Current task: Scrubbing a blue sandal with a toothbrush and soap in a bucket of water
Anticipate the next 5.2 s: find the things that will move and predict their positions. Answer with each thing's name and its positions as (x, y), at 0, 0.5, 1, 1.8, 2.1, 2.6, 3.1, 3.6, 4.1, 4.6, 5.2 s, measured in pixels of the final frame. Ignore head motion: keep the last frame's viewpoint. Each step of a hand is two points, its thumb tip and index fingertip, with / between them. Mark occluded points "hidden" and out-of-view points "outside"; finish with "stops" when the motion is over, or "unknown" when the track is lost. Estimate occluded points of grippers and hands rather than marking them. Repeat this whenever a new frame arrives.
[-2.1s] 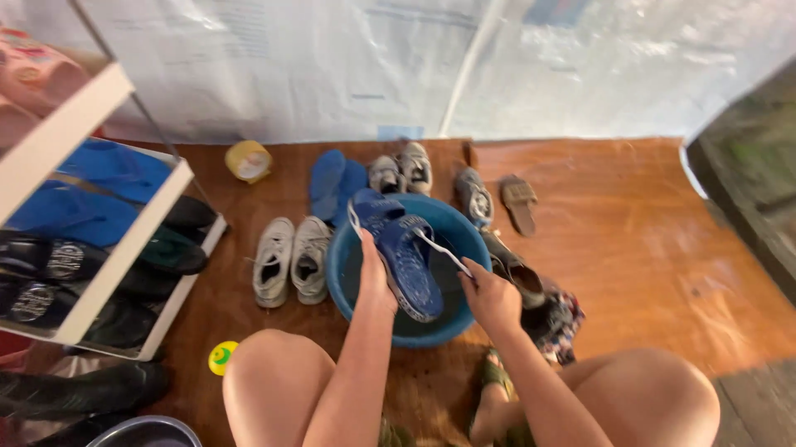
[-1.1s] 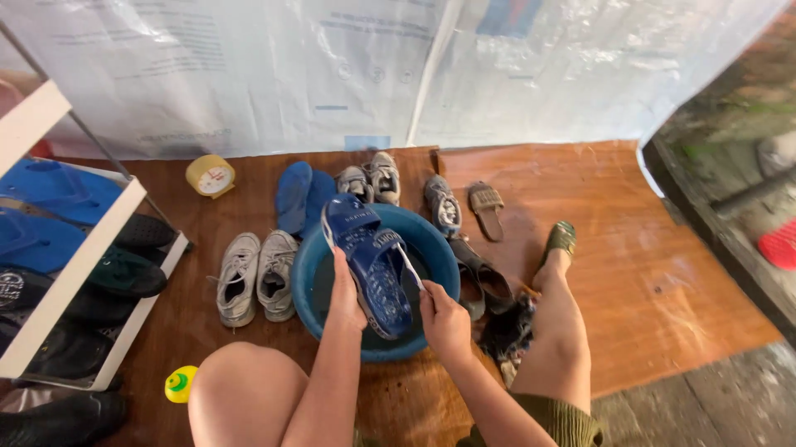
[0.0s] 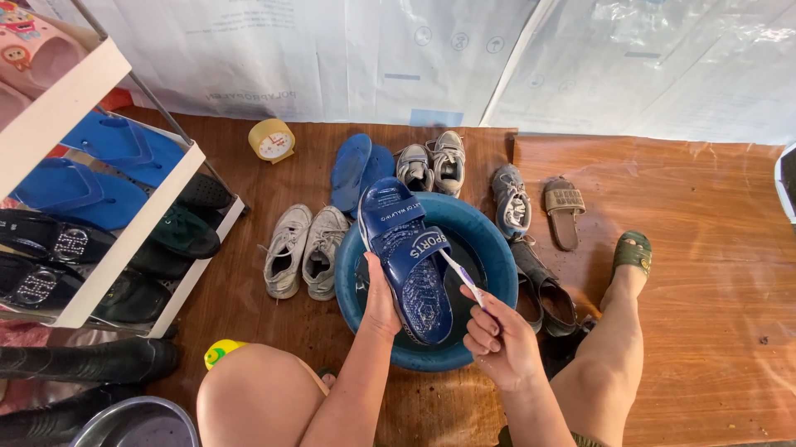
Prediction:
navy blue slide sandal: (405, 258) (394, 262) (404, 263) (391, 262) (384, 269) (385, 262) (382, 279) (389, 282) (380, 268) (374, 253) (369, 259)
white and purple toothbrush: (464, 277) (420, 312) (455, 288) (425, 310) (436, 271) (447, 259) (426, 304) (447, 275) (422, 302) (411, 297) (422, 267)
left hand: (363, 256)/(397, 245) (355, 255)/(380, 249) (360, 256)/(398, 243) (344, 255)/(383, 243) (330, 261)/(372, 247) (337, 246)/(370, 250) (347, 248)/(360, 263) (351, 251)/(367, 267) (338, 270)/(368, 250) (337, 261)/(368, 240) (324, 264)/(358, 243)
right hand: (490, 299)/(466, 287) (439, 341)/(434, 320) (475, 304)/(452, 295) (451, 344)/(444, 322) (461, 295)/(457, 277) (464, 277)/(462, 264) (449, 320)/(445, 307) (468, 283)/(465, 277) (446, 317)/(431, 327) (423, 294)/(397, 303) (442, 284)/(443, 263)

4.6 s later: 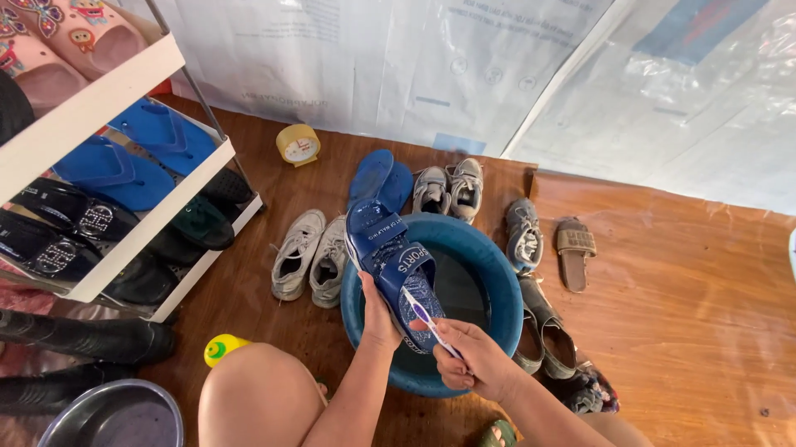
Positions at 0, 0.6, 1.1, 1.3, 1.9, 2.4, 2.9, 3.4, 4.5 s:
navy blue slide sandal: (394, 272) (389, 277) (360, 269) (354, 266) (358, 264) (384, 286) (364, 281) (391, 289) (409, 290)
white and purple toothbrush: (428, 322) (439, 292) (423, 321) (412, 338) (433, 337) (441, 305) (454, 334) (436, 328) (417, 312)
left hand: (357, 275)/(389, 258) (345, 276)/(379, 259) (314, 277)/(338, 249) (309, 277)/(336, 251) (315, 274)/(341, 247) (330, 270)/(386, 257) (306, 272)/(356, 252) (338, 275)/(386, 264) (361, 283)/(414, 274)
right hand: (441, 321)/(413, 325) (458, 312)/(461, 291) (440, 348)/(436, 342) (427, 364)/(433, 368) (452, 356)/(460, 361) (466, 326)/(468, 330) (479, 350)/(483, 361) (457, 343)/(462, 351) (432, 333)/(439, 330)

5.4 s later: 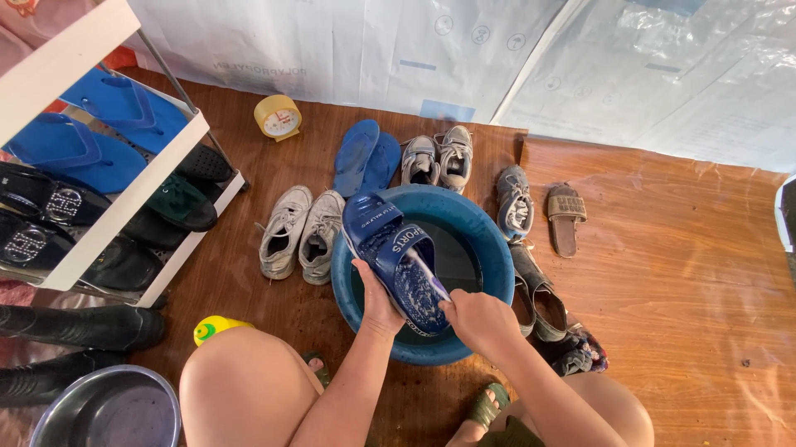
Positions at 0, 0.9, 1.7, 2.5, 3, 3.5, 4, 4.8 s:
navy blue slide sandal: (396, 261) (406, 254) (435, 273) (388, 247) (379, 237) (371, 235) (373, 237) (371, 230)
white and purple toothbrush: (434, 282) (450, 283) (482, 278) (464, 299) (439, 285) (412, 315) (439, 298) (412, 312)
left hand: (346, 255)/(393, 242) (324, 253)/(360, 235) (381, 262)/(417, 264) (377, 256)/(398, 234) (358, 245)/(373, 226) (348, 243)/(374, 223) (351, 245)/(377, 217) (365, 241)/(358, 220)
right hand: (447, 304)/(457, 311) (466, 294)/(462, 318) (502, 291)/(499, 316) (487, 314)/(488, 329) (451, 308)/(457, 307) (422, 340)/(429, 355) (452, 304)/(431, 315) (422, 337)/(421, 339)

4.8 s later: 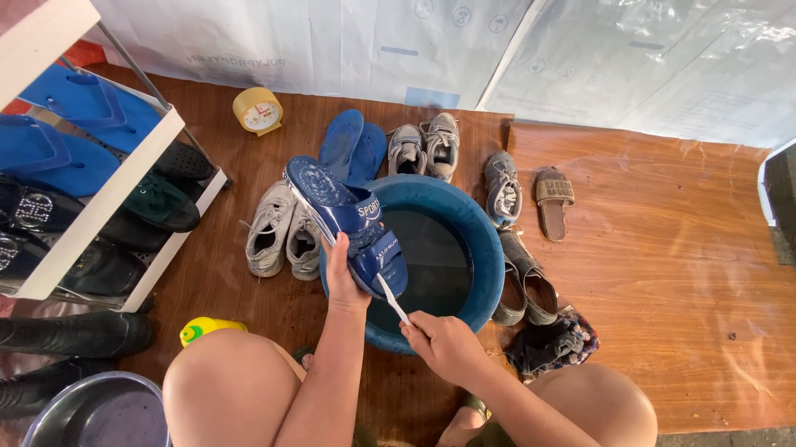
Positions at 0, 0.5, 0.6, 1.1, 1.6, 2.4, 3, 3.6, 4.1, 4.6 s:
navy blue slide sandal: (350, 225) (366, 233) (371, 234) (424, 219) (442, 209) (427, 224) (409, 237) (378, 232) (378, 235) (385, 236)
white and purple toothbrush: (397, 307) (410, 301) (409, 296) (462, 284) (487, 276) (464, 288) (441, 295) (424, 297) (438, 291) (408, 312)
left hand: (343, 237)/(336, 215) (341, 237)/(369, 218) (345, 238)/(371, 220) (412, 288)/(390, 269) (395, 303)/(391, 291) (376, 248)/(425, 243) (376, 243)/(425, 222) (355, 241)/(392, 223) (348, 247)/(391, 217) (356, 246)/(397, 215)
right hand: (408, 332)/(407, 334) (416, 314)/(404, 323) (416, 314)/(405, 321) (464, 306)/(446, 307) (493, 305)/(472, 302) (467, 311)/(451, 317) (447, 312)/(433, 322) (439, 309)/(424, 331) (459, 297)/(430, 308) (416, 339)/(410, 349)

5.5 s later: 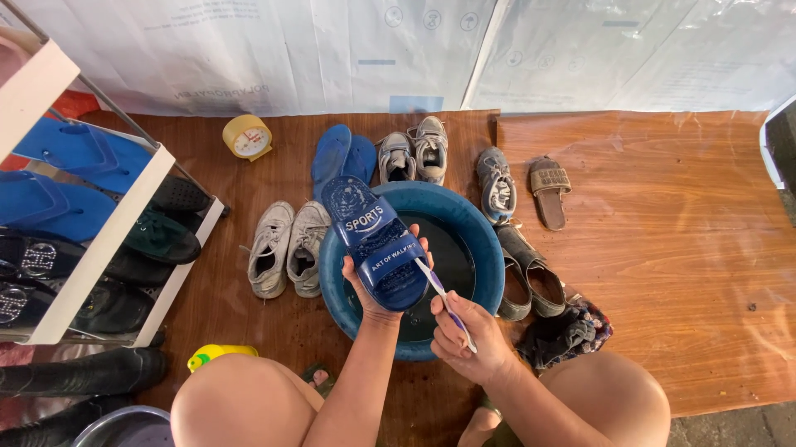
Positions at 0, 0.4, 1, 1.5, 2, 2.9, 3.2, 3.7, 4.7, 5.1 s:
navy blue slide sandal: (374, 241) (370, 242) (360, 234) (356, 235) (335, 228) (349, 227) (333, 224) (329, 225) (372, 234) (378, 235)
white and purple toothbrush: (442, 296) (435, 293) (408, 310) (422, 286) (405, 320) (396, 315) (419, 291) (422, 297) (418, 285) (408, 298)
left hand: (346, 257)/(385, 218) (340, 259)/(383, 218) (345, 251)/(368, 219) (332, 247)/(364, 222) (318, 245)/(350, 215) (331, 255)/(366, 211) (325, 255)/(354, 209) (324, 254)/(341, 209) (353, 256)/(382, 215) (363, 255)/(396, 220)
right hand: (456, 293)/(438, 308) (454, 294)/(435, 311) (422, 330)/(430, 339) (433, 305)/(442, 312) (423, 336)/(429, 353) (409, 330)/(424, 331) (431, 310)/(449, 317) (433, 316)/(450, 325) (427, 305)/(443, 314) (419, 321)/(432, 325)

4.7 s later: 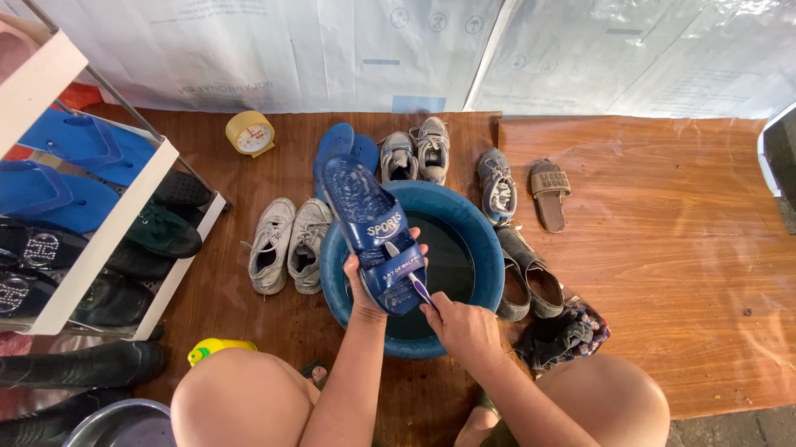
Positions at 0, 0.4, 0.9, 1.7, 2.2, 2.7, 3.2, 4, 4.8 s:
navy blue slide sandal: (374, 233) (380, 235) (341, 231) (357, 232) (337, 228) (384, 238) (349, 232) (339, 227) (343, 232)
white and purple toothbrush: (418, 286) (408, 298) (415, 297) (425, 287) (402, 318) (422, 291) (417, 303) (418, 312) (437, 295)
left hand: (355, 255)/(385, 215) (365, 254)/(398, 220) (326, 252)/(354, 211) (339, 251)/(365, 213) (329, 252)/(358, 212) (374, 262)/(402, 222) (336, 254)/(361, 213) (327, 251)/(352, 210) (326, 248)/(353, 215)
right hand: (427, 306)/(443, 315) (419, 321)/(431, 325) (426, 319)/(440, 326) (433, 309)/(450, 320) (414, 339)/(430, 351) (427, 304)/(441, 315) (428, 325)/(441, 338) (428, 331)/(444, 348) (445, 320)/(459, 335)

